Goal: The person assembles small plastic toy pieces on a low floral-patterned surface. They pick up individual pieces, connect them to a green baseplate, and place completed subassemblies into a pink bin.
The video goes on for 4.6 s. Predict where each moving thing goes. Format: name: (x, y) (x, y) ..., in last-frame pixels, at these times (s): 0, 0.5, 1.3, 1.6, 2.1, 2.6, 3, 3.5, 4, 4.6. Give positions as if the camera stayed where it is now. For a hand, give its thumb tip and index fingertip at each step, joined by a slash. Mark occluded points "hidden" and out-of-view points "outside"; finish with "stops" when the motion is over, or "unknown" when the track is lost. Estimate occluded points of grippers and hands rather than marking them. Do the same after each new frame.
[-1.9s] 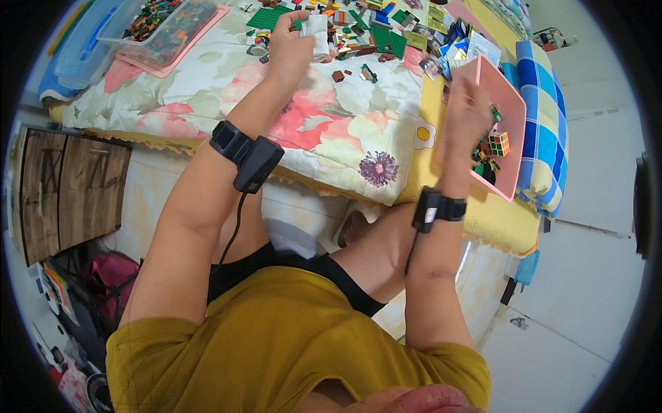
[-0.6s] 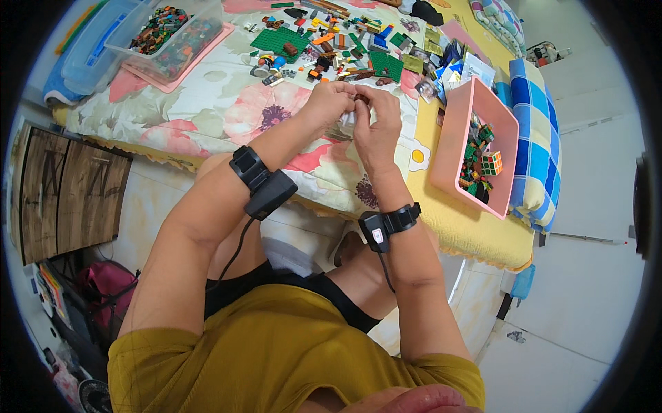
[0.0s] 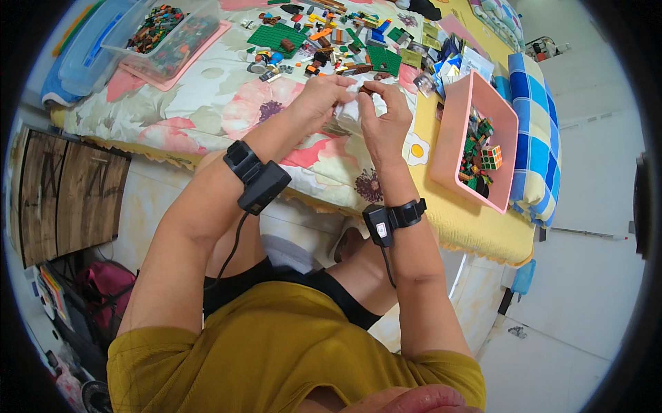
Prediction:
white cloth wipe: (350, 110) (333, 76) (336, 76) (343, 82) (370, 95) (357, 85) (347, 78) (335, 70) (332, 78) (334, 72)
green and white toy piece: (364, 93) (364, 93) (368, 87) (357, 89) (373, 102) hidden hidden hidden hidden hidden
left hand: (352, 93)/(355, 84) (329, 74)/(320, 58) (328, 75)/(323, 55) (343, 84)/(347, 68) (353, 99)/(374, 89) (323, 72)/(333, 44) (319, 65)/(320, 39) (323, 75)/(330, 61) (329, 81)/(336, 70) (324, 79)/(326, 62)
right hand: (366, 93)/(371, 87) (493, 134)/(496, 132) (375, 91)/(374, 97) (369, 92)/(368, 91) (379, 94)/(376, 93) (497, 127)/(504, 125) (357, 99)/(358, 86) (346, 102)/(343, 95) (457, 89)/(453, 88) (406, 79)/(409, 63)

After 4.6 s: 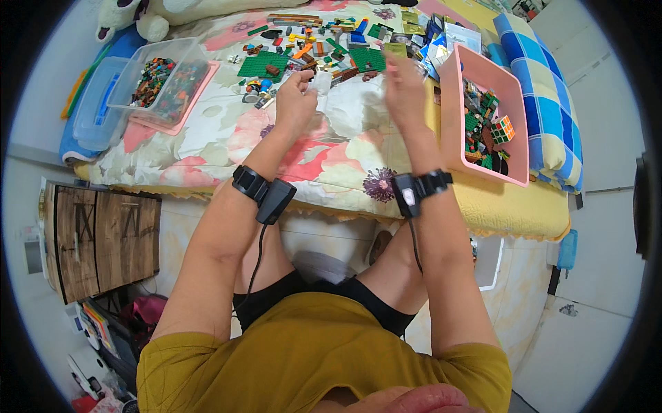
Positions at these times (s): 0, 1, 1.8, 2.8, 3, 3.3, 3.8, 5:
white cloth wipe: (322, 84) (308, 84) (314, 79) (327, 82) (308, 97) (324, 104) (328, 94) (328, 85)
long brown and grey brick assembly: (344, 75) (348, 82) (330, 83) (343, 85) (323, 87) (329, 81) (494, 60) hidden
left hand: (314, 93)/(312, 76) (303, 87)/(296, 68) (315, 80)/(310, 66) (320, 91)/(323, 81) (311, 86)/(317, 76) (320, 96)/(327, 85) (322, 99)/(327, 89) (321, 91)/(322, 80)
right hand: (390, 72)/(387, 55) (345, 92)/(352, 87) (334, 103)/(336, 108) (351, 95)/(350, 102) (343, 101)/(337, 108) (348, 96)/(342, 101) (495, 82)/(495, 86) (373, 88)/(365, 74)

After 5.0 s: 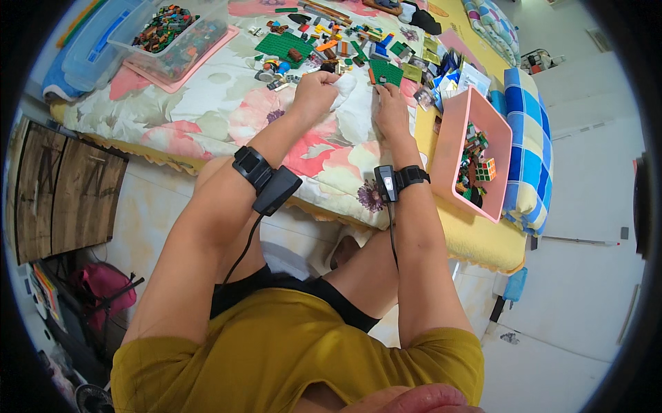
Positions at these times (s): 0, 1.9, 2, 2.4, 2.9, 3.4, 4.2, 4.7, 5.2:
white cloth wipe: (343, 87) (339, 85) (339, 84) (340, 78) (349, 77) (344, 77) (343, 83) (357, 96) hidden
small rounded brown toy piece: (381, 88) (482, 137) (482, 137) hidden hidden hidden hidden hidden hidden
green rectangular baseplate: (381, 70) (381, 70) (381, 70) (381, 70) (369, 69) (353, 114) (369, 116) (362, 128) (352, 134)
green square baseplate: (395, 75) (395, 75) (395, 75) (395, 75) (381, 72) (368, 90) stops
left hand: (335, 91)/(338, 80) (341, 84)/(340, 80) (341, 84)/(339, 80) (340, 80)/(339, 76) (347, 79)/(346, 74) (341, 78)/(340, 74) (341, 88)/(339, 81) (351, 102)/(356, 94) (333, 112)/(340, 110)
right hand: (381, 101)/(378, 86) (485, 133)/(494, 141) (487, 131)/(497, 137) (393, 82)/(411, 77) (349, 78)/(363, 65) (349, 127)/(350, 108) (363, 132)/(380, 126) (356, 141)/(383, 120) (348, 148)/(373, 123)

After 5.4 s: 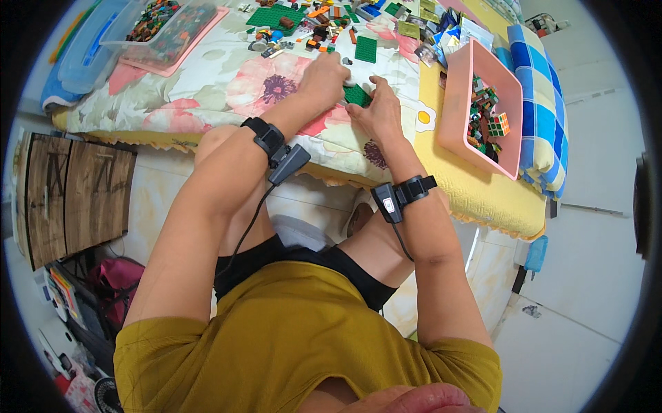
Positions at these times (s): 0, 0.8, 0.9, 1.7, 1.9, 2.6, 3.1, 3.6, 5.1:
white cloth wipe: hidden hidden hidden (309, 94) (281, 69) (320, 81) (350, 93) (350, 96) (279, 77)
green rectangular baseplate: (357, 96) (366, 102) (366, 102) (503, 101) (491, 107) (482, 116) (474, 123) stops
left hand: (339, 84)/(346, 81) (354, 103)/(360, 98) (354, 107)/(360, 100) (316, 71)/(324, 64) (321, 67)/(326, 63) (331, 67)/(329, 63) (365, 73)/(365, 75) (370, 78)/(367, 81) (271, 60)/(273, 54)
right hand: (352, 108)/(374, 80) (350, 104)/(371, 90) (352, 106)/(370, 94) (487, 101)/(501, 112) (482, 117)/(496, 127) (471, 90)/(481, 90) (371, 77)/(371, 69) (379, 75)/(373, 72) (407, 82)/(409, 72)

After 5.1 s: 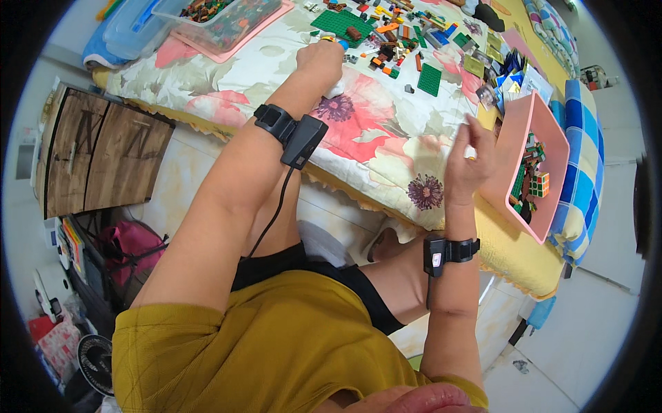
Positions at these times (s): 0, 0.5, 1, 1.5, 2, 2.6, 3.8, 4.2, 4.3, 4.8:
white cloth wipe: (335, 88) (368, 110) (383, 130) (378, 128) (372, 126) (395, 156) (396, 147) (397, 149) (396, 146) (401, 142)
toy minifigure with dark torso: (336, 64) (336, 64) (336, 64) (326, 57) (422, 104) (463, 135) (460, 123) stops
left hand: (331, 68)/(333, 62) (393, 97)/(390, 97) (400, 102)/(392, 99) (321, 69)/(311, 61) (396, 107)/(387, 103) (423, 136)/(417, 131) (419, 119)/(413, 118) (420, 119)/(415, 119) (421, 116)/(417, 119) (419, 114)/(416, 111)
right hand: (466, 128)/(471, 118) (433, 121)/(428, 111) (479, 123)/(477, 123) (551, 171)/(557, 172) (420, 115)/(419, 108) (442, 116)/(427, 119) (435, 121)/(427, 126) (441, 123)/(430, 123) (442, 122)/(430, 118) (428, 121)/(426, 113)

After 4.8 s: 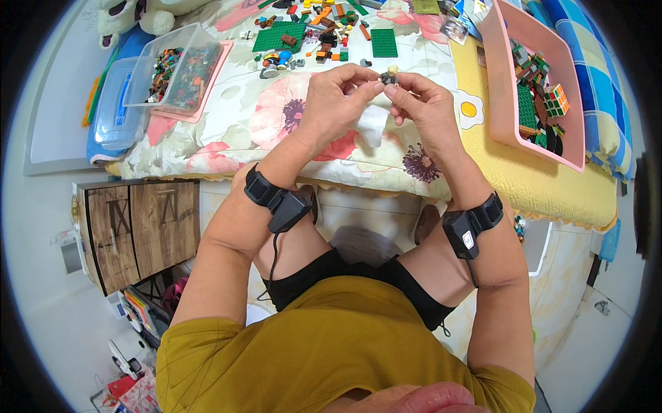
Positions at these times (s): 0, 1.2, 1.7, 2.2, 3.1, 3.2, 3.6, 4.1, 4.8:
white cloth wipe: (373, 122) (348, 112) (351, 116) (367, 126) (374, 126) (372, 125) (372, 124) (369, 126) (358, 125)
toy minifigure with dark torso: (389, 78) (384, 82) (386, 82) (386, 80) (388, 83) (388, 83) (386, 87) (386, 87) (375, 98)
right hand: (388, 88)/(386, 80) (385, 92)/(385, 92) (385, 91)/(382, 92) (386, 91)/(381, 92) (385, 91)/(380, 88) (385, 92)/(380, 89) (380, 96)/(376, 94) (381, 96)/(377, 94) (375, 107)/(375, 111)

